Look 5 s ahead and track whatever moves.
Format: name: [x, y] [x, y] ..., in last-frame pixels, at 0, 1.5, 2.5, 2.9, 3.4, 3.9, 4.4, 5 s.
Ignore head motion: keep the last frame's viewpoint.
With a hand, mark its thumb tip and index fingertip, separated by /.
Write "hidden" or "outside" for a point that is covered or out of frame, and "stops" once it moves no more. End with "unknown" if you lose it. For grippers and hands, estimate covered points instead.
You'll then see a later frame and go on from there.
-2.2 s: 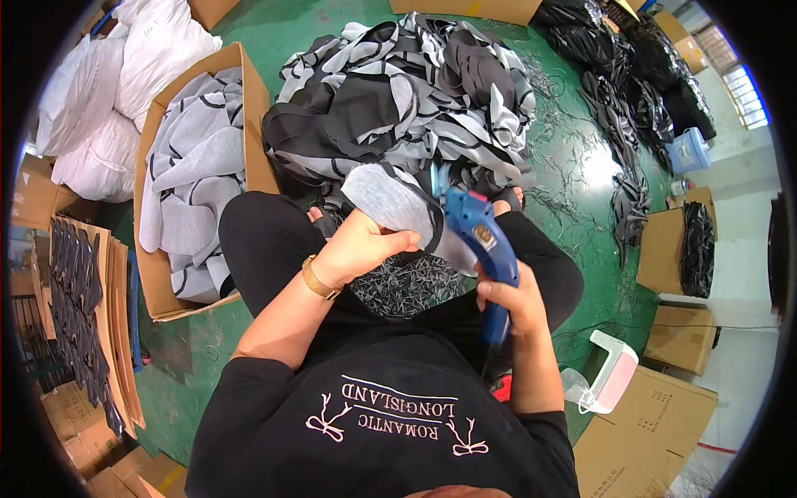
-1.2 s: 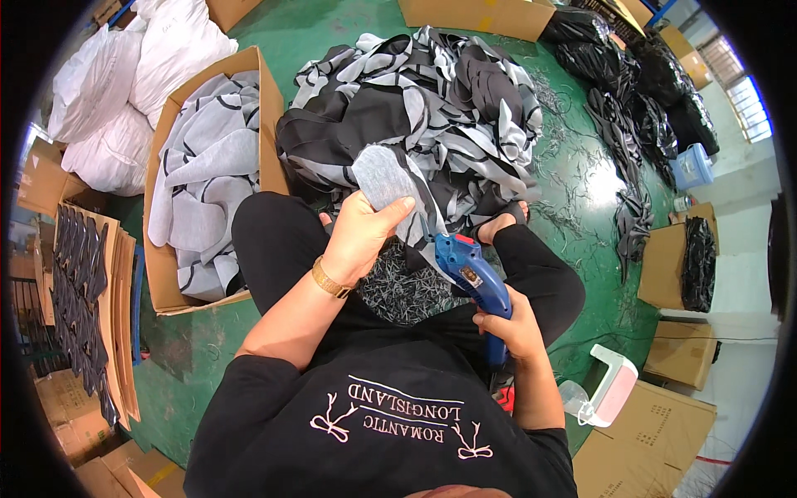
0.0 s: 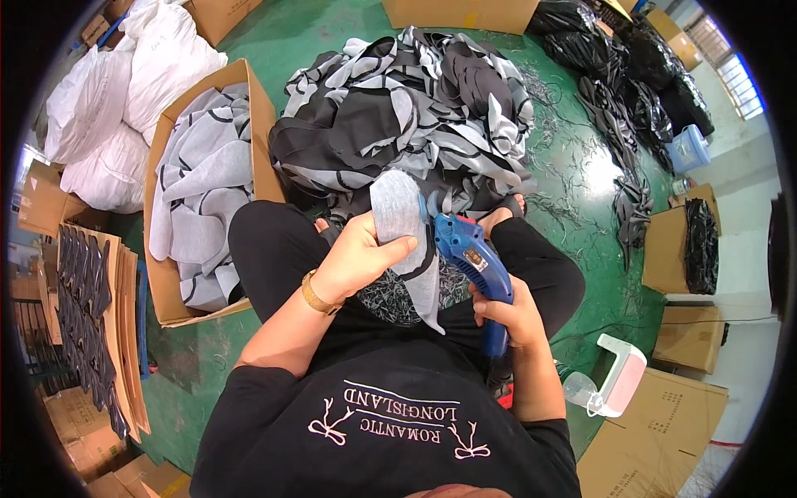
blue electric scissors: [474, 259] [472, 257] [474, 258] [468, 262] [482, 242] [465, 266] [469, 263] [472, 267]
left hand: [413, 243]/[419, 227] [411, 194]/[418, 166] [399, 194]/[403, 182] [402, 206]/[402, 189] [393, 206]/[400, 194] [395, 201]/[394, 187] [402, 212]/[399, 194] [405, 217]/[402, 202]

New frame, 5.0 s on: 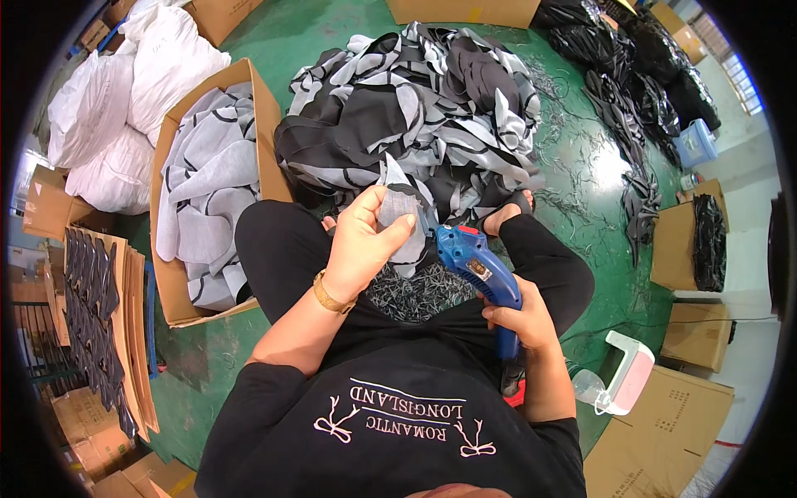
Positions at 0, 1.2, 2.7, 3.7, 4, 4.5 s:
blue electric scissors: [481, 265] [468, 205] [490, 258] [465, 197] [499, 235] [493, 283]
grey and black fabric piece: [405, 224] [432, 238] [402, 202] [430, 226] [425, 233] [427, 212]
left hand: [412, 216]/[409, 201] [438, 269]/[447, 222] [426, 213]/[425, 196] [450, 245]/[457, 222] [430, 215]/[439, 203] [431, 220]/[441, 205]
right hand: [488, 316]/[483, 293] [462, 258]/[471, 227] [492, 306]/[491, 287] [459, 248]/[472, 221] [501, 282]/[492, 271] [505, 328]/[490, 315]

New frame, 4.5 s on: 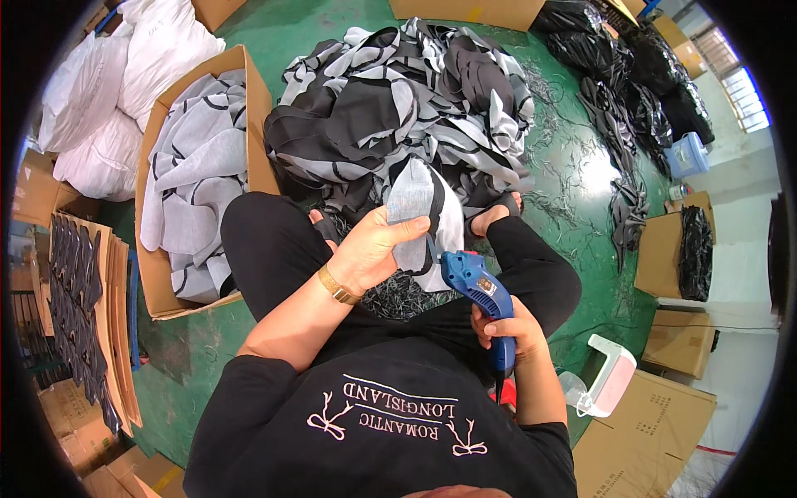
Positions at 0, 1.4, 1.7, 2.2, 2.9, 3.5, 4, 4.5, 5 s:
blue electric scissors: [482, 285] [471, 221] [480, 282] [473, 281] [485, 266] [470, 274] stops
grey and black fabric piece: [420, 212] [426, 255] [410, 238] [411, 231] [406, 227] [399, 213] [406, 222] [412, 238] [412, 241]
left hand: [424, 220]/[434, 206] [423, 227]/[427, 217] [410, 221]/[416, 205] [412, 232]/[418, 203] [399, 209]/[405, 198] [408, 222]/[408, 200] [412, 235]/[414, 213] [411, 252]/[417, 227] [410, 255]/[419, 235]
right hand: [493, 331]/[477, 317] [468, 268]/[465, 249] [490, 325]/[476, 313] [482, 327]/[468, 315] [481, 309]/[483, 289] [471, 319]/[476, 297] [472, 318]/[474, 297] [476, 321]/[472, 302] [477, 321]/[472, 303]

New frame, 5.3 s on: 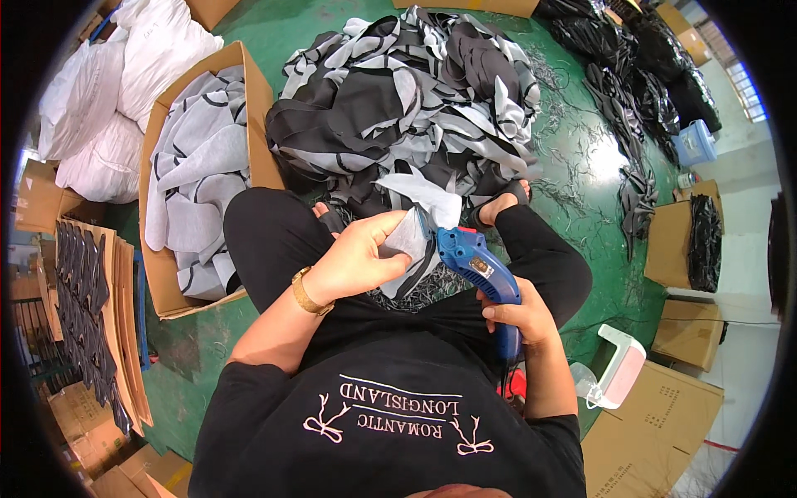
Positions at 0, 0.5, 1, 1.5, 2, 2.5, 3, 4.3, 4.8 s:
blue electric scissors: [481, 265] [497, 236] [476, 258] [471, 267] [475, 267] [507, 225] [553, 206] stops
grey and black fabric piece: [413, 234] [421, 239] [398, 246] [397, 252] [413, 249] [398, 224] [190, 195] [202, 162] [202, 162]
left hand: [404, 259]/[424, 230] [399, 256]/[425, 223] [399, 210]/[411, 209] [402, 219]/[410, 214] [408, 229]/[412, 223] [375, 203]/[379, 194] [157, 244]/[145, 239] [534, 349]/[559, 344] [650, 328]/[699, 289]
right hand: [489, 314]/[481, 295] [496, 292]/[490, 272] [481, 307]/[477, 286] [476, 315]/[469, 294] [482, 316]/[474, 296] [510, 269]/[496, 252] [547, 234]/[537, 218] [550, 237]/[540, 224] [549, 240]/[539, 225]

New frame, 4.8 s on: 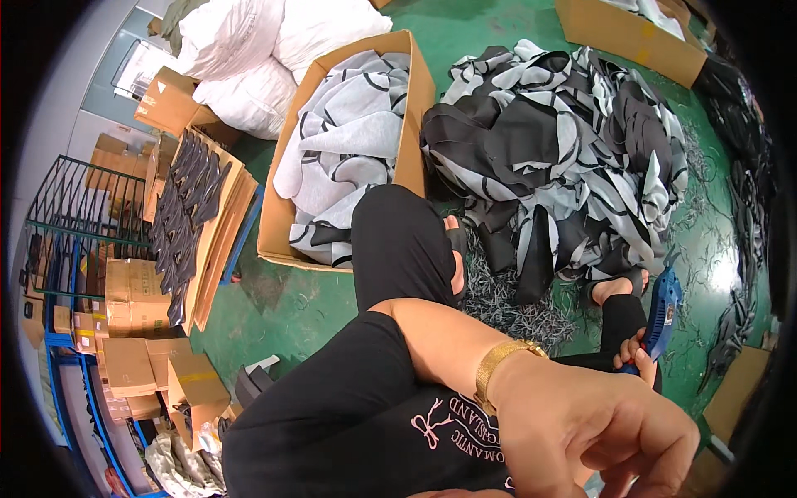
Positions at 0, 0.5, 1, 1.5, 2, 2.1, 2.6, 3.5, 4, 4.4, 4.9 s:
blue electric scissors: [661, 317] [659, 322] [648, 316] [636, 296] [571, 279] [571, 280] [569, 334] [573, 336] [573, 336] [584, 281] [579, 344]
grey and black fabric piece: [536, 249] [536, 249] [531, 245] [572, 251] [523, 255] [527, 260] [508, 235] [512, 247] [513, 259] [532, 278] [519, 266]
right hand: [639, 351]/[637, 330] [640, 355]/[637, 332] [633, 350]/[625, 334] [616, 323]/[618, 311] [548, 317]/[568, 297] [549, 320]/[567, 300] [548, 379]/[561, 358] [551, 379]/[561, 360] [552, 380]/[561, 358] [548, 326]/[575, 304] [556, 387]/[565, 365]

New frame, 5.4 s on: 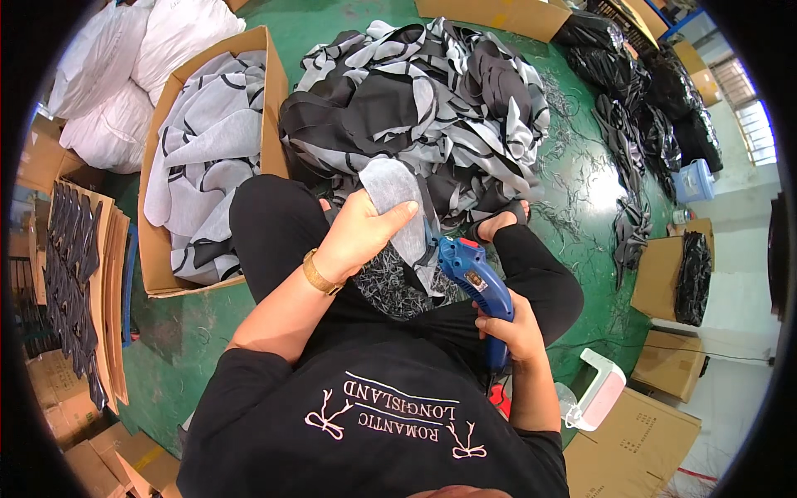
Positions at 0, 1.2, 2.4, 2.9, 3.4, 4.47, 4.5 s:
blue electric scissors: [478, 278] [467, 209] [483, 274] [486, 274] [477, 274] [483, 269] [483, 269]
grey and black fabric piece: [401, 209] [431, 247] [427, 244] [420, 229] [419, 239] [414, 227] [414, 227]
left hand: [417, 204]/[421, 199] [449, 236]/[455, 225] [441, 225]/[452, 210] [428, 204]/[437, 188] [434, 225]/[442, 189] [424, 213]/[428, 196] [424, 215]/[428, 198]
right hand: [479, 324]/[476, 300] [456, 259]/[465, 234] [490, 319]/[474, 306] [495, 319]/[478, 305] [487, 321]/[469, 306] [482, 317]/[481, 296] [482, 317]/[482, 296]

